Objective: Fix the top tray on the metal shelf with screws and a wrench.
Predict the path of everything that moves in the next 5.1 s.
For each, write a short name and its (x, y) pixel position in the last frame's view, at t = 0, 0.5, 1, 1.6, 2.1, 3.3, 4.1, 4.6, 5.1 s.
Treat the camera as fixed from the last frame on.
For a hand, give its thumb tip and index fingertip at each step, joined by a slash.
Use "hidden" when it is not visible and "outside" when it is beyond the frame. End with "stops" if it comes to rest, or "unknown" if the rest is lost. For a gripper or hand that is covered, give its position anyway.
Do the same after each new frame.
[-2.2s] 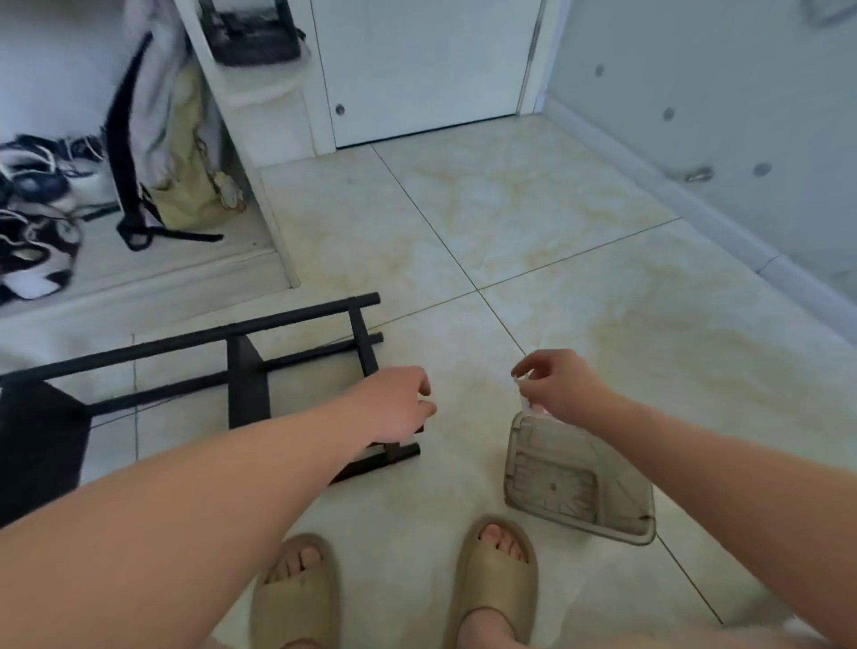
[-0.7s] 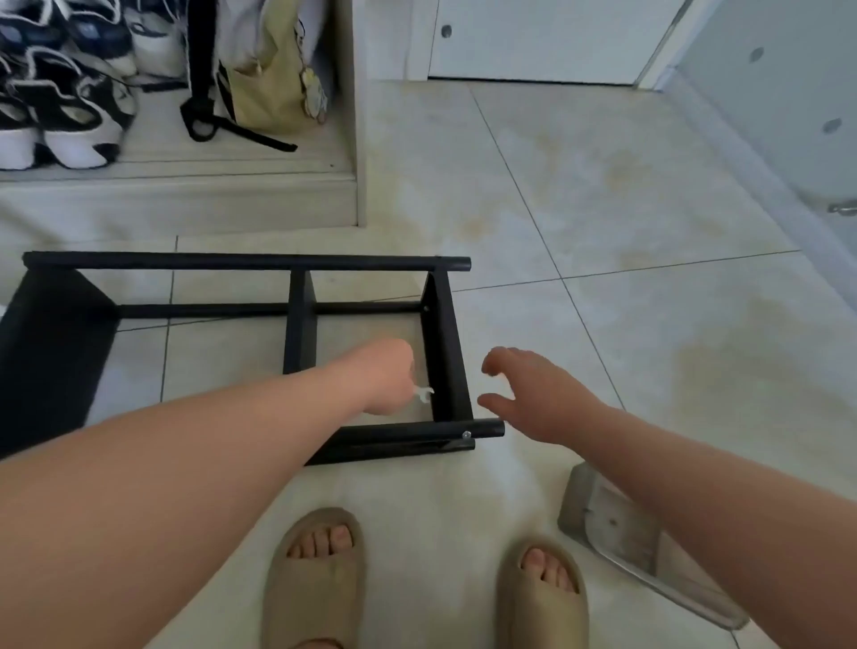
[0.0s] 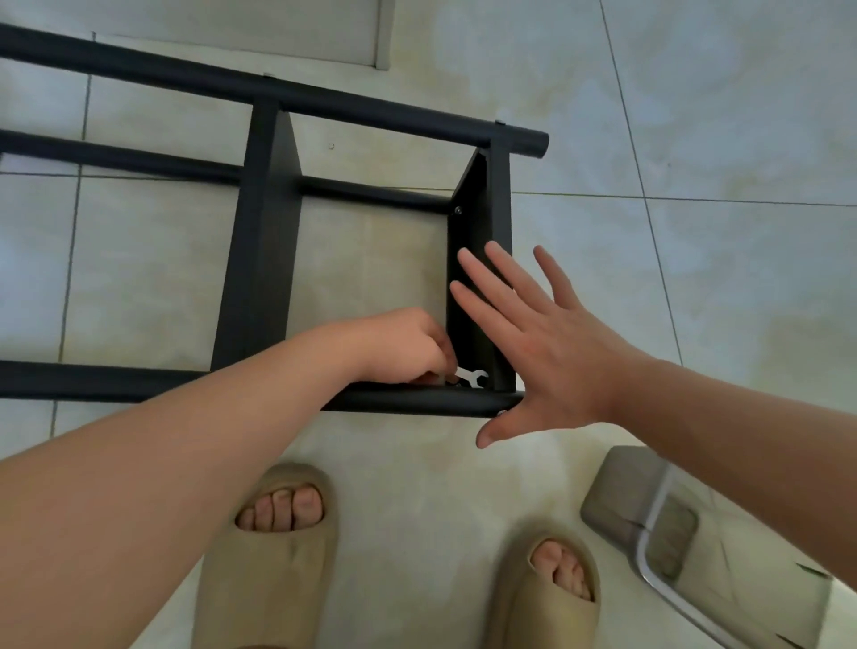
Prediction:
small silver wrench: (463, 375) (468, 377) (468, 362) (478, 350) (476, 347) (472, 354) (473, 369) (479, 348) (477, 348)
left hand: (446, 366)/(458, 374) (464, 375)/(468, 377) (461, 358)/(469, 358) (472, 343)/(475, 347) (473, 336)/(476, 348) (463, 351)/(469, 362) (468, 377)/(472, 378) (470, 345)/(476, 350) (474, 343)/(471, 351)
right hand: (468, 435)/(467, 285) (462, 420)/(459, 284) stops

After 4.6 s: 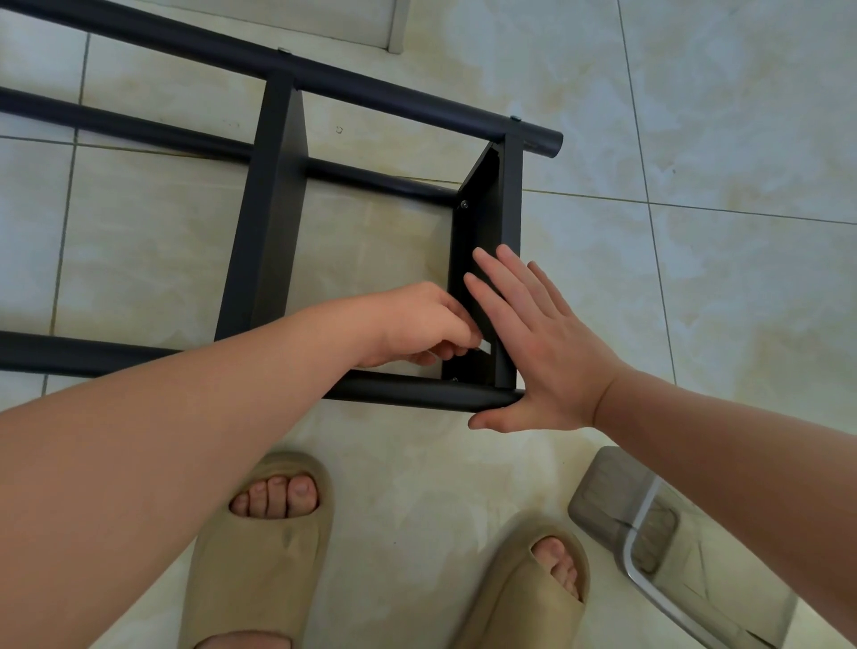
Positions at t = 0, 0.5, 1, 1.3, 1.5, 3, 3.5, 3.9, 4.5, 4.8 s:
left hand: (474, 342)/(480, 347) (478, 340)/(475, 348) (487, 328)/(484, 342) (479, 329)/(478, 338) (482, 332)/(483, 341) (465, 366)/(470, 358) (484, 334)/(483, 332) (490, 326)/(488, 326) (488, 334)/(486, 334) (485, 336)/(482, 338)

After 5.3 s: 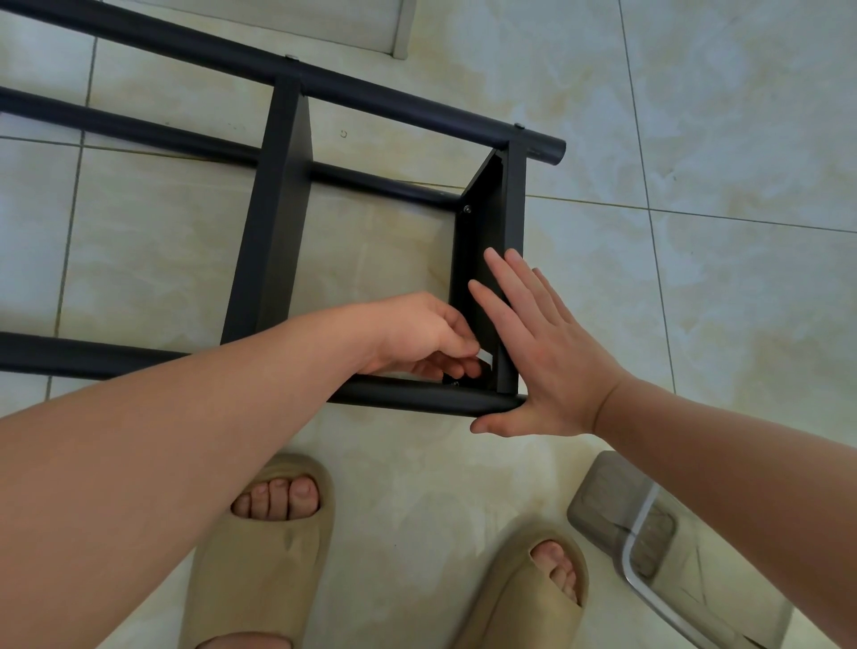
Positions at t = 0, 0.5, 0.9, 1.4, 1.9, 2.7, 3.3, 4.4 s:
small silver wrench: (482, 355) (479, 370) (480, 371) (485, 352) (486, 352) (487, 334) (484, 343) (475, 367)
left hand: (477, 350)/(477, 355) (472, 377)/(469, 379) (475, 379)/(479, 379) (484, 347)/(488, 348) (483, 346)/(489, 344) (491, 324)/(491, 325) (485, 332)/(484, 338) (463, 372)/(463, 377)
right hand: (461, 416)/(479, 280) (462, 416)/(479, 281) (462, 416)/(479, 281) (463, 415)/(480, 279) (463, 414)/(500, 269) (462, 416)/(495, 269) stops

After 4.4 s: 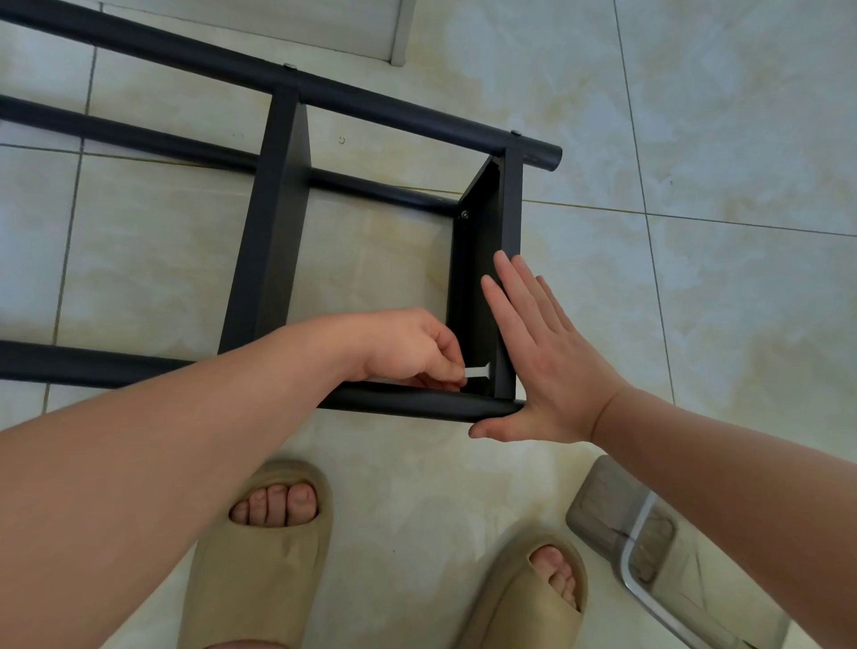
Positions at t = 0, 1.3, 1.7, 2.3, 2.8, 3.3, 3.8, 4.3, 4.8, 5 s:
small silver wrench: (473, 372) (450, 83) (468, 91) (490, 411) outside outside outside outside outside outside
black metal shelf with trays: (265, 223) (253, 264) (247, 288) (12, 478) outside outside outside outside stops
left hand: (461, 377)/(461, 383) (419, 86)/(418, 89) (425, 97)/(429, 100) (419, 433)/(417, 393) outside outside outside outside outside outside
right hand: (459, 422)/(489, 277) (487, 218)/(502, 110) (499, 270)/(527, 130) outside/(631, 441) outside outside outside outside outside outside

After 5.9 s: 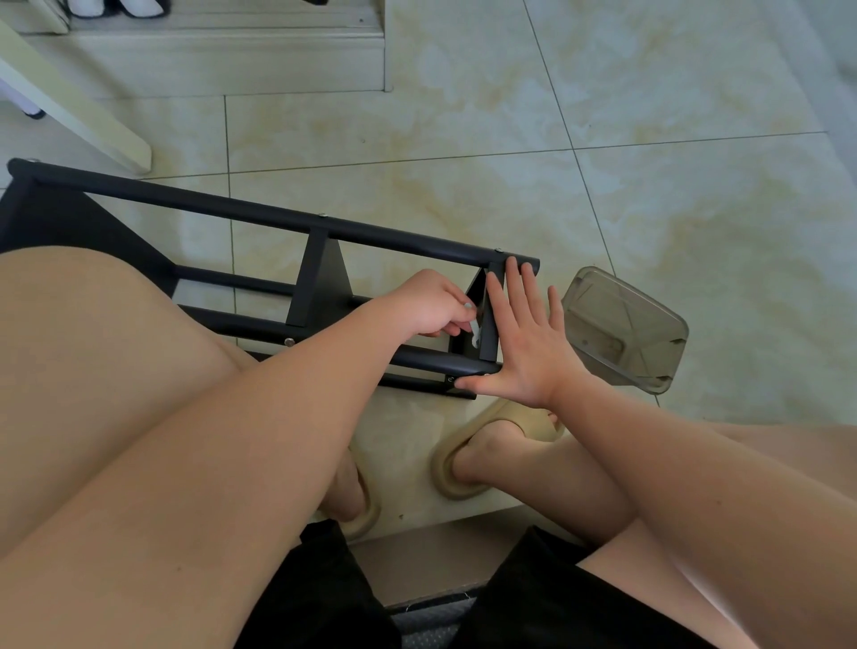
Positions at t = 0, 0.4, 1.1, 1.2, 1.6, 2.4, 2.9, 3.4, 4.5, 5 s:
small silver wrench: (474, 325) (474, 319) (470, 333) (470, 335) (469, 342) (455, 339) (474, 325) (477, 319) (473, 325) (470, 331)
left hand: (474, 308)/(474, 310) (473, 310)/(471, 311) (463, 323)/(467, 328) (464, 324)/(467, 332) (460, 343)/(463, 350) (445, 333)/(456, 335) (472, 316)/(473, 313) (477, 309)/(477, 307) (469, 314)/(469, 321) (464, 319)/(467, 327)

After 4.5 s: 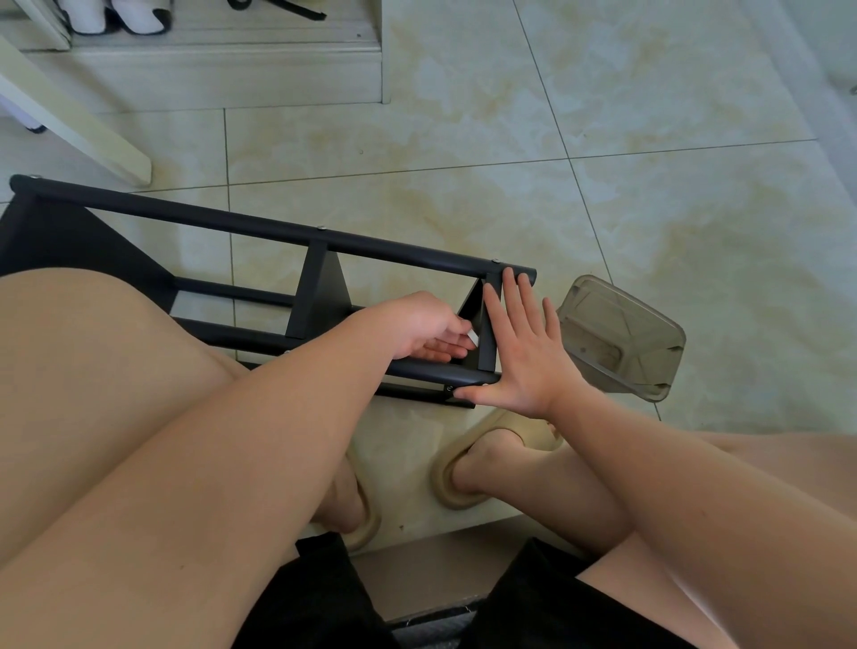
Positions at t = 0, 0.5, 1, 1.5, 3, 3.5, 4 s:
small silver wrench: (471, 336) (468, 342) (467, 351) (467, 358) (473, 321) (473, 329) (472, 339)
left hand: (467, 324)/(468, 332) (462, 330)/(465, 338) (456, 350)/(462, 360) (455, 357)/(459, 363) (475, 313)/(470, 308) (467, 322)/(470, 324) (465, 329)/(471, 332)

